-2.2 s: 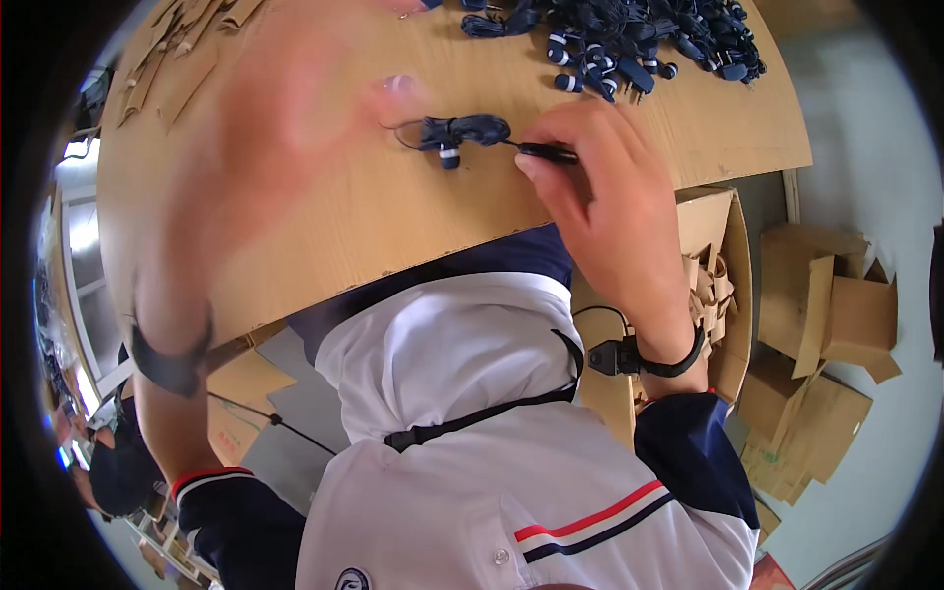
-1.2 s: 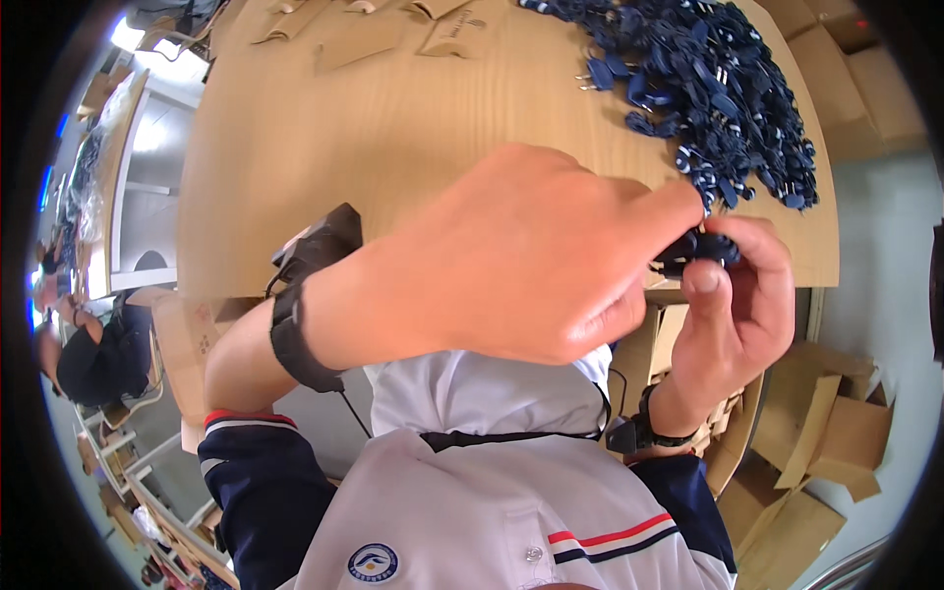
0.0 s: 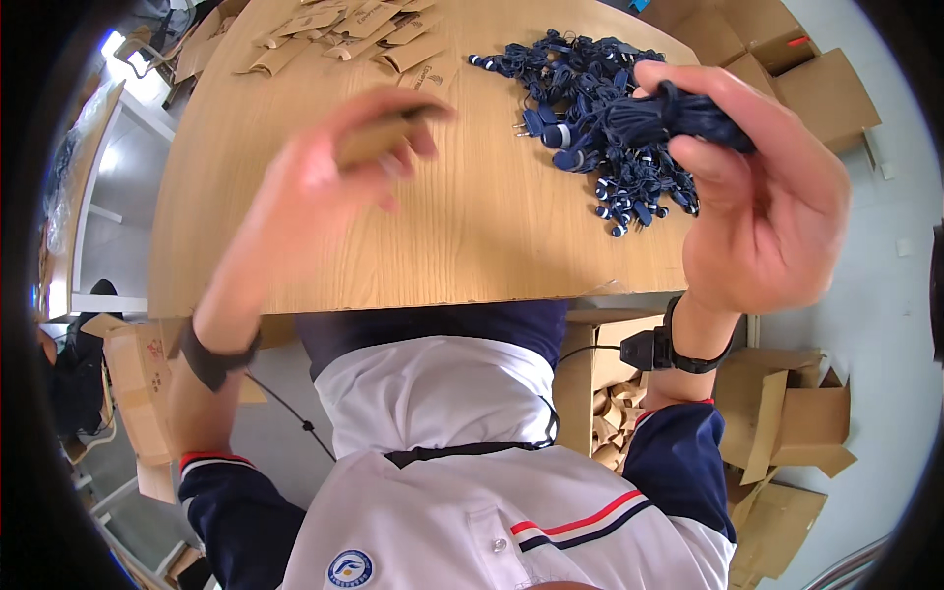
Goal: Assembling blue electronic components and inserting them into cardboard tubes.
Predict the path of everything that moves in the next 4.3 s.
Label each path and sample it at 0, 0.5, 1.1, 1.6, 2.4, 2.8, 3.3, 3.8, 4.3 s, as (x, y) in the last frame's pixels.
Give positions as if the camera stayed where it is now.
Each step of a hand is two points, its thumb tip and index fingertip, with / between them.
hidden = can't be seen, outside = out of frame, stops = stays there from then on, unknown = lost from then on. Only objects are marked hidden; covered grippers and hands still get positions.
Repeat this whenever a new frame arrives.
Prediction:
coiled blue earphones: (671, 119) (579, 285) (509, 250) hidden hidden hidden hidden hidden hidden
brown cardboard sleeve: (381, 136) (495, 279) (483, 283) (455, 270) (488, 184) (551, 175) (562, 208) (555, 222) (572, 308)
left hand: (402, 155)/(438, 114) (552, 302)/(555, 256) (552, 289)/(555, 256) (512, 293)/(519, 278) (459, 124)/(559, 129) (550, 268)/(563, 194) (495, 357)/(520, 331) (524, 239)/(493, 244) (552, 301)/(524, 176)
right hand: (689, 132)/(709, 58) (644, 303)/(625, 227) (553, 247)/(530, 205) (501, 284)/(477, 250) (508, 255)/(538, 206) (578, 264)/(582, 246) (549, 283)/(484, 155) (483, 250)/(478, 232) (479, 333)/(477, 271)

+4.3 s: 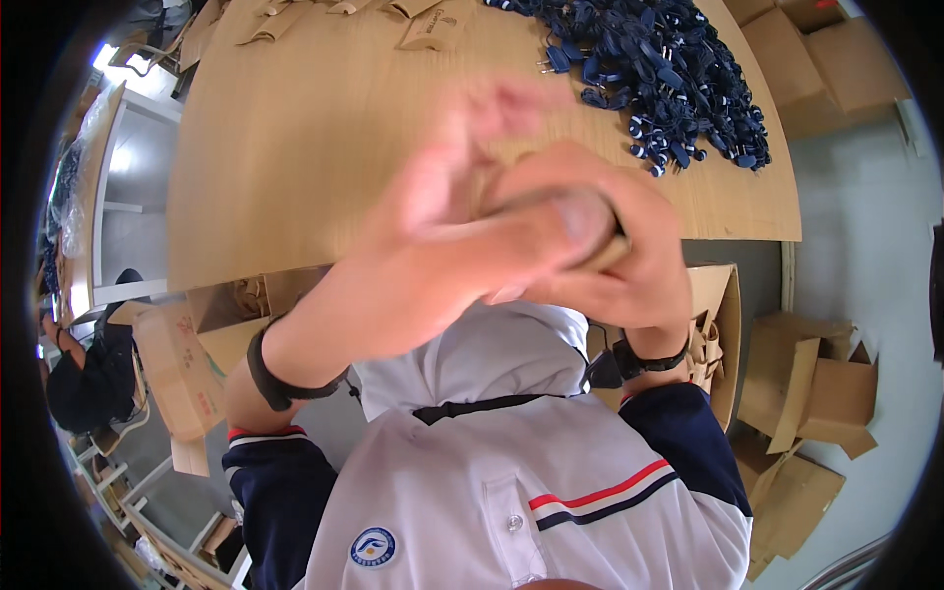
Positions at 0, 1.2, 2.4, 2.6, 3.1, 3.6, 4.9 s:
brown cardboard sleeve: (602, 243) (524, 158) (575, 335) (573, 383) (585, 172) hidden hidden
left hand: (578, 231)/(542, 104) (507, 198)/(532, 96) (582, 308)/(595, 305) (594, 346)/(597, 328) (574, 211)/(585, 179) (502, 224)/(524, 164) (358, 201)/(362, 163)
right hand: (500, 274)/(493, 204) (563, 190)/(568, 180) (567, 396)/(545, 347) (578, 419)/(534, 381) (631, 168)/(558, 161) (713, 238)/(705, 235) (552, 55)/(532, 44)

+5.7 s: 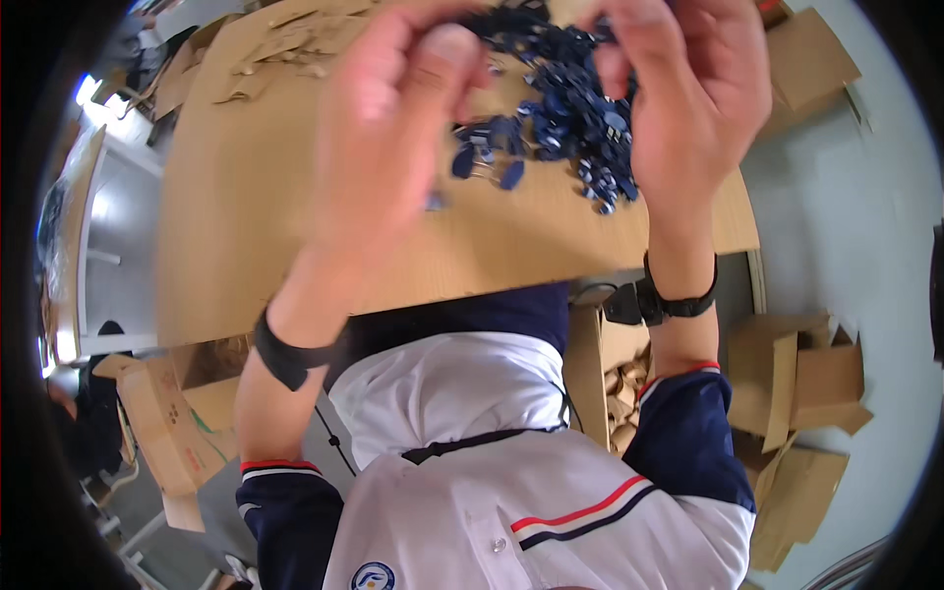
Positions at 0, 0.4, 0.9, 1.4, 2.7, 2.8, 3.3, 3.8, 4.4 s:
coiled blue earphones: (509, 25) (482, 50) (559, 116) (582, 124) (605, 28) (611, 28) (691, 106) (461, 264) hidden
brown cardboard sleeve: (393, 98) (393, 98) (393, 98) (393, 98) (396, 77) (390, 67) (474, 202) (437, 283) (424, 297)
left hand: (479, 49)/(477, 20) (408, 15)/outside (518, 134)/(502, 128) (521, 162)/(490, 183) (385, 97)/(379, 70) (380, 94)/(383, 61) (521, 224)/(500, 183) (508, 302)/(512, 240) (472, 306)/(480, 286)
right hand: outside (512, 80)/(497, 13) (571, 124)/(553, 74) (608, 121)/(593, 90) (639, 32)/outside (643, 10)/outside (783, 105)/outside (505, 264)/(440, 257) (471, 291)/(435, 278)

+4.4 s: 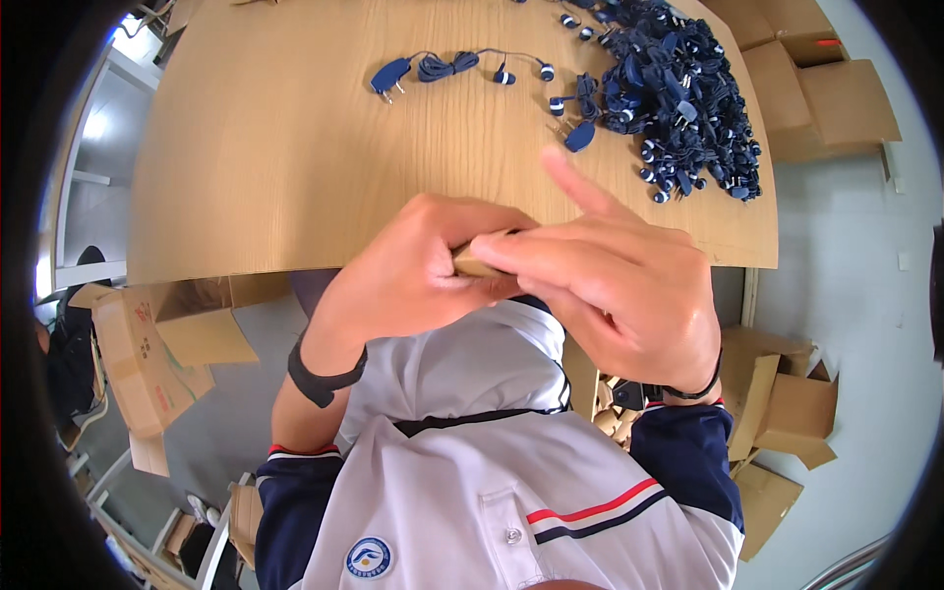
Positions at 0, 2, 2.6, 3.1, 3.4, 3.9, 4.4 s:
brown cardboard sleeve: (478, 260) (667, 236) (712, 238) (636, 316) (637, 226) (700, 137) (647, 301)
left hand: (523, 277)/(534, 255) (616, 181)/(567, 187) (584, 262)/(667, 217) (555, 294)/(676, 189) (621, 212)/(658, 148) (623, 166)/(654, 141) (592, 251)/(613, 250)
right hand: (538, 263)/(507, 242) (527, 216)/(559, 165) (623, 229)/(607, 145) (644, 246)/(641, 198) (632, 219)/(641, 218) (643, 191)/(668, 161) (560, 285)/(567, 237)

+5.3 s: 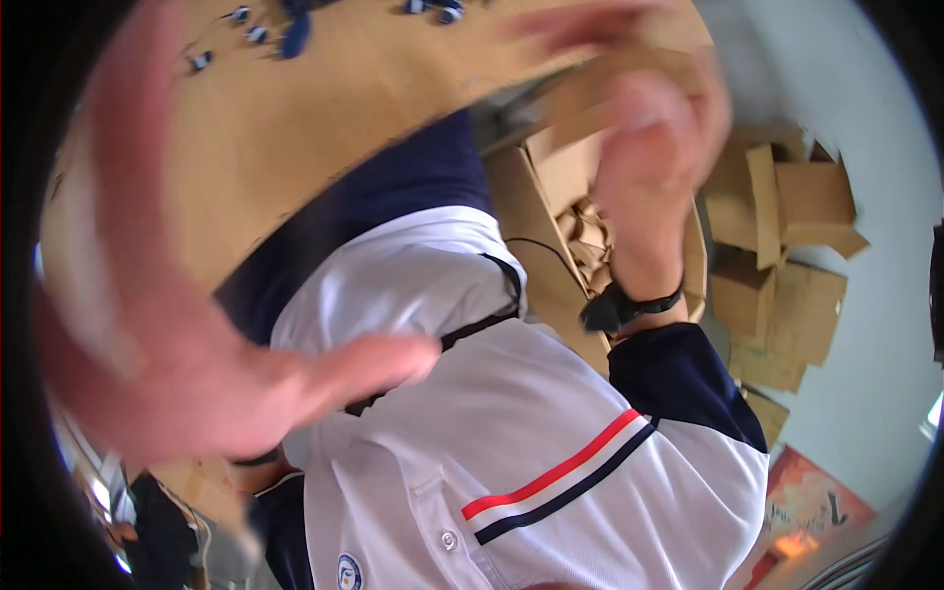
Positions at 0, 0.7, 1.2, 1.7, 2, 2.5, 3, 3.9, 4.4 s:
coiled blue earphones: (173, 86) (173, 86) (131, 89) (179, 247) (199, 264) (243, 143) (292, 38) hidden hidden
right hand: (653, 79)/(648, 42) (443, 68)/(428, 12) (112, 121)/(112, 109) unknown

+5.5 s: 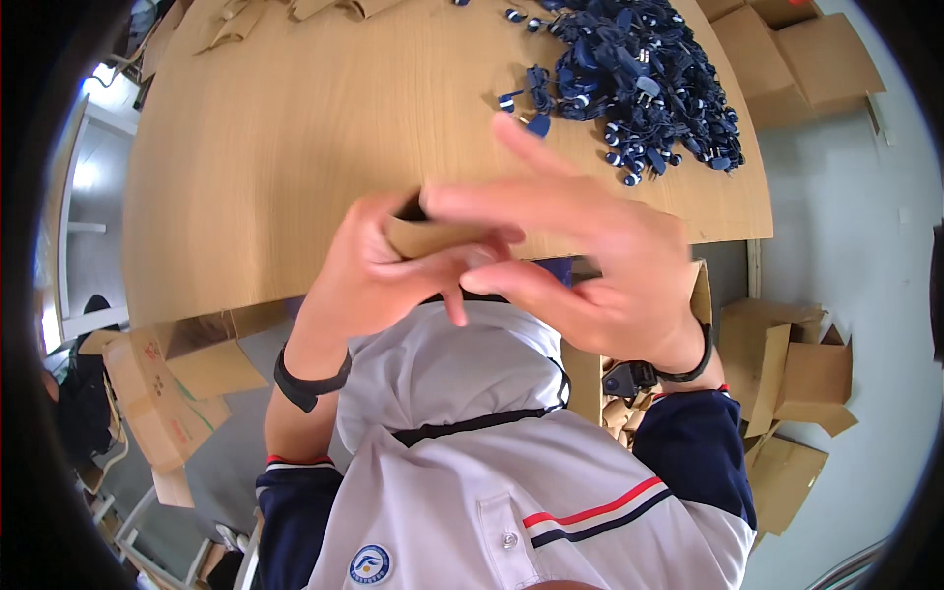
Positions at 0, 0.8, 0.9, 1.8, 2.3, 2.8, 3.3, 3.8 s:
brown cardboard sleeve: (435, 232) (594, 108) (604, 106) (553, 256) (578, 295) (607, 225) (568, 208) (587, 118)
left hand: (481, 257)/(493, 240) (552, 208)/(559, 137) (546, 194)/(564, 137) (557, 292)/(489, 265) (604, 345)/(583, 165) (534, 240)/(581, 235) (558, 204)/(567, 180) (557, 180)/(585, 135)
right hand: (495, 256)/(477, 203) (597, 234)/(625, 184) (586, 223)/(626, 173) (481, 302)/(478, 250) (513, 323)/(516, 261) (591, 223)/(585, 144) (599, 240)/(608, 227) (584, 211)/(597, 177)

